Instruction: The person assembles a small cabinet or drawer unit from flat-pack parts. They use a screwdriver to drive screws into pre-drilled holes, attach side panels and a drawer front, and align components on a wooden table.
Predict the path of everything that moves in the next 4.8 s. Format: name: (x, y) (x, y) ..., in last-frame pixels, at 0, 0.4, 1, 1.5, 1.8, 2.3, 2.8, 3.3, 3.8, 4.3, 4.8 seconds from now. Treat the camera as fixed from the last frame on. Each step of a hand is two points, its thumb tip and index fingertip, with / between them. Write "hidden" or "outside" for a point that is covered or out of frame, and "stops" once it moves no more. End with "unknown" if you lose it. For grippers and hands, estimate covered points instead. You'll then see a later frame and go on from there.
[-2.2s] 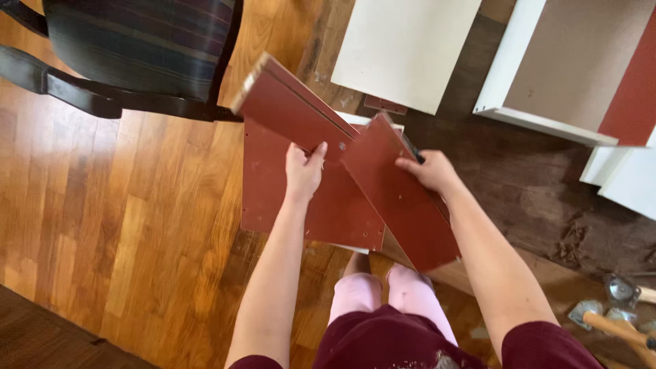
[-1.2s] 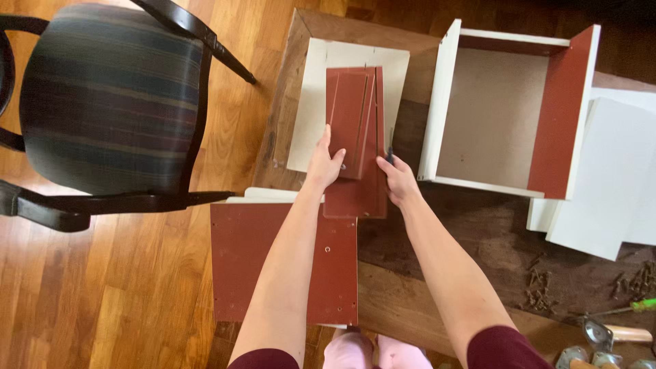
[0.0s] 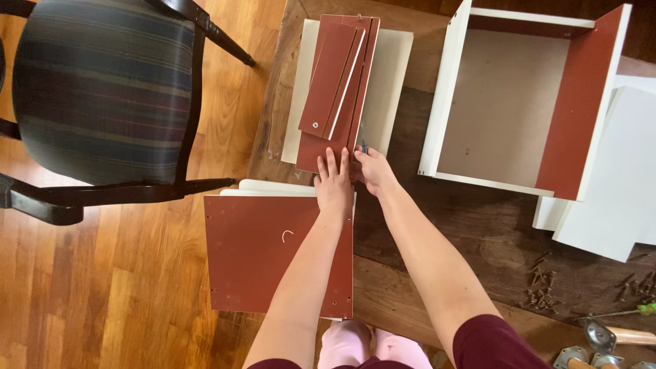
white and red drawer front panel: (346, 103) (339, 92) (344, 102) (365, 175) (319, 220) (341, 226) (391, 223) (398, 204) (398, 208) (394, 208) (393, 212)
black screwdriver: (364, 147) (363, 143) (382, 132) (392, 203) (347, 281) (393, 339) (438, 269) (442, 288) (438, 276) (436, 273) (440, 268)
round wooden knob: hidden hidden (354, 107) (348, 185) hidden hidden hidden hidden hidden hidden hidden
left hand: (354, 190)/(343, 147) (346, 170)/(341, 141) (320, 178)/(318, 163) (348, 200)/(321, 171) (329, 226)/(346, 194) (352, 243)/(382, 208) (375, 233)/(408, 213) (388, 202)/(404, 199) (392, 209)/(408, 198) (382, 208)/(404, 201) (381, 220)/(406, 204)
right hand: (357, 151)/(351, 150) (358, 150)/(350, 149) (374, 135)/(369, 130) (375, 211)/(379, 208) (357, 305)/(357, 268) (413, 358)/(415, 337) (452, 276)/(442, 272) (432, 297)/(442, 274) (439, 290)/(450, 272) (443, 291)/(447, 275) (443, 290)/(455, 257)

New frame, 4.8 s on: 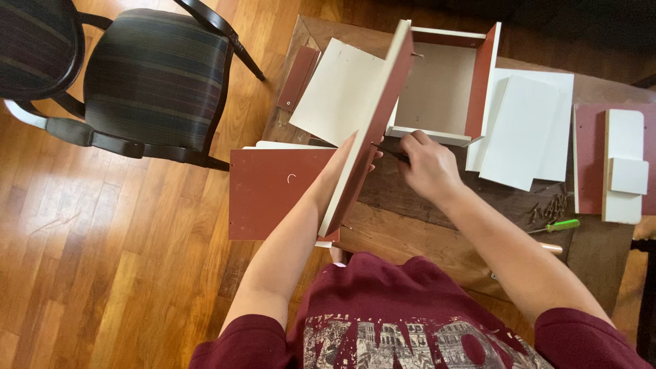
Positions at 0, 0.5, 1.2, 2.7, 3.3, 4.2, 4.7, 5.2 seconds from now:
white and red drawer front panel: (369, 131) (371, 133) (358, 139) (365, 124) stops
left hand: (362, 130)/(377, 131) (366, 132)/(379, 133) (357, 141)/(366, 137) (358, 119)/(370, 136) (358, 117)/(370, 136) (360, 119)/(371, 136) (358, 116)/(371, 137) (352, 113)/(370, 133)
right hand: (401, 166)/(407, 150) (407, 159)/(409, 144) (391, 159)/(384, 148) (397, 143)/(391, 152) (393, 147)/(394, 150) (393, 152)/(397, 143) stops

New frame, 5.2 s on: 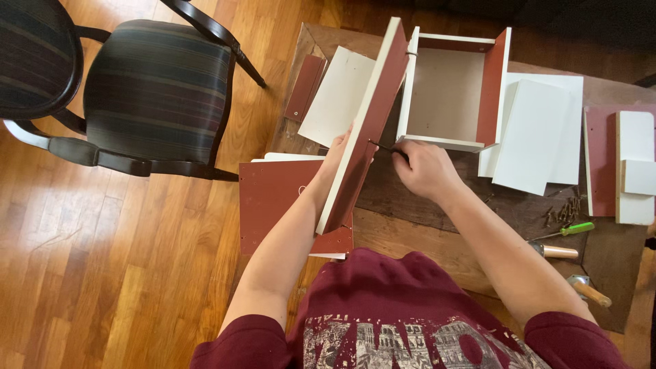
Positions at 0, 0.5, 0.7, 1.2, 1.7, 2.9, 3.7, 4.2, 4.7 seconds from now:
white and red drawer front panel: (365, 129) (365, 132) (364, 131) (364, 131) (365, 133) (372, 131) (374, 143) (371, 148) (345, 147)
black screwdriver: (397, 152) (402, 148) (398, 150) (396, 152) (401, 157) (401, 153) (391, 160) (389, 157) (399, 177)
left hand: (353, 120)/(371, 141) (355, 127)/(370, 140) (355, 125)/(370, 142) (357, 126)/(372, 142) (361, 133)/(372, 136) (361, 132)/(366, 141) (364, 136)/(365, 139) (360, 137)/(366, 142) (334, 133)/(333, 139)
right hand: (394, 157)/(396, 150) (401, 154)/(398, 144) (400, 157)/(396, 148) (402, 154)/(398, 152) (396, 160)/(400, 155) (394, 156)/(405, 146) (379, 163)/(375, 153) (376, 159)/(378, 154) (390, 144)/(389, 144)

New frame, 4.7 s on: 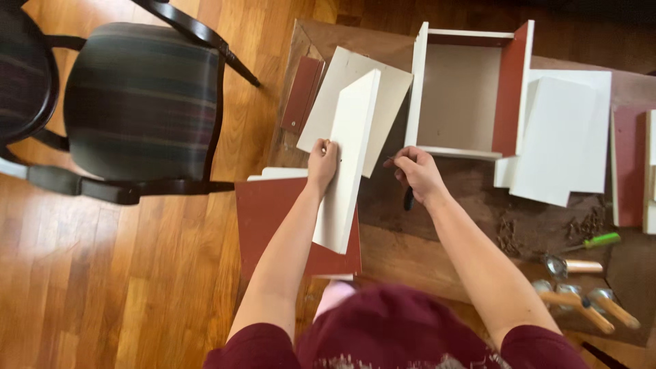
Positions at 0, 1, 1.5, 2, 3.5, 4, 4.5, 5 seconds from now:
white and red drawer front panel: (346, 159) (347, 107) (346, 109) (327, 106) stops
black screwdriver: (408, 196) (410, 182) (410, 178) (440, 163) outside stops
round wooden knob: hidden (358, 121) (351, 127) (345, 132) stops
white and red drawer: (469, 93) (469, 93) (469, 93) (466, 93) (485, 201) (450, 206) (469, 208) (448, 263)
left hand: (333, 142)/(332, 148) (358, 132)/(355, 126) (366, 155)/(367, 141) (403, 178)/(402, 156) (439, 197)/(426, 193) (417, 205)/(417, 202) (414, 236)/(414, 214) (434, 189)/(439, 177)
right hand: (398, 159)/(396, 159) (374, 136)/(380, 139) (412, 172)/(408, 174) (452, 149)/(448, 153) (457, 218)/(458, 203) (437, 250)/(442, 233) (440, 253)/(453, 241) (483, 216)/(487, 201)

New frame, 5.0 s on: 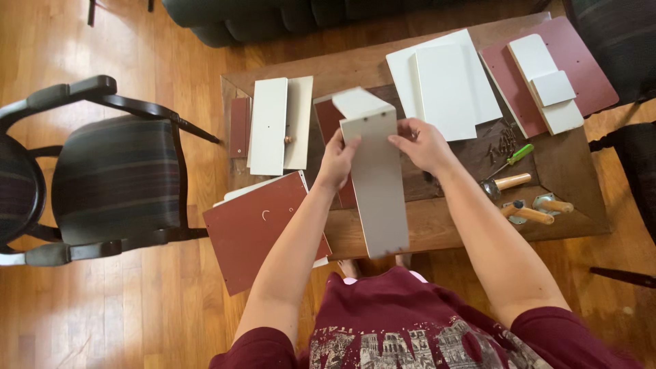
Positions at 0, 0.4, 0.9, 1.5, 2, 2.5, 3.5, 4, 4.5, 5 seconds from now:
black screwdriver: (429, 179) hidden hidden hidden hidden hidden (385, 193) (380, 192) (406, 179) (393, 189)
white and red drawer: (367, 172) (377, 185) (365, 181) (394, 153) (376, 182) (381, 163) (377, 155) (377, 156) (377, 156) (384, 153)
left hand: (356, 138)/(358, 129) (325, 148)/(325, 145) (311, 160)/(310, 153) (385, 176)/(381, 146) (347, 213)/(327, 192) (344, 208)/(328, 198) (396, 203)/(391, 184) (388, 199)/(387, 189) (372, 181)/(369, 173) (367, 200)/(368, 197)
right hand: (392, 139)/(395, 130) (404, 178)/(405, 174) (389, 171)/(389, 163) (406, 170)/(426, 145) (416, 193)/(425, 177) (423, 179)/(436, 157) (383, 204)/(393, 166) (377, 202)/(389, 165) (413, 182)/(410, 188) (395, 192)/(393, 192)

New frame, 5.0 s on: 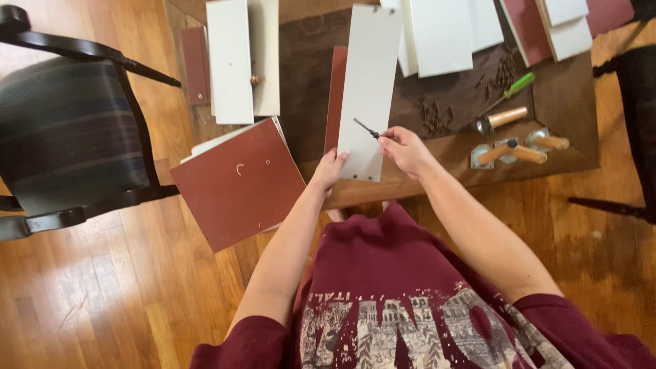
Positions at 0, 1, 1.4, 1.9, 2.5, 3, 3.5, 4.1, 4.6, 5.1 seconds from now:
black screwdriver: (375, 134) (381, 178) (375, 175) (379, 174) (392, 169) (394, 178) (388, 174) (381, 163) (377, 162) (382, 162)
white and red drawer: (364, 94) (360, 97) (360, 98) (360, 97) (361, 96) (355, 95) (355, 96) (355, 89) (351, 92) (355, 86)
left hand: (349, 150)/(350, 146) (345, 146)/(350, 147) (345, 146)/(351, 147) (346, 146)/(351, 145) (346, 145)/(352, 147) (347, 144)/(353, 144) (348, 143)/(353, 143) (359, 147)/(350, 138) (350, 144)/(341, 136) (356, 146)/(348, 139)
right hand: (378, 137)/(376, 137) (387, 184)/(392, 181) (386, 181)/(392, 184) (387, 179)/(397, 184) (394, 176)/(396, 168) (395, 183)/(396, 172) (393, 180)/(393, 173) (385, 161)/(390, 162) (371, 159)/(394, 160) (382, 158)/(383, 146)

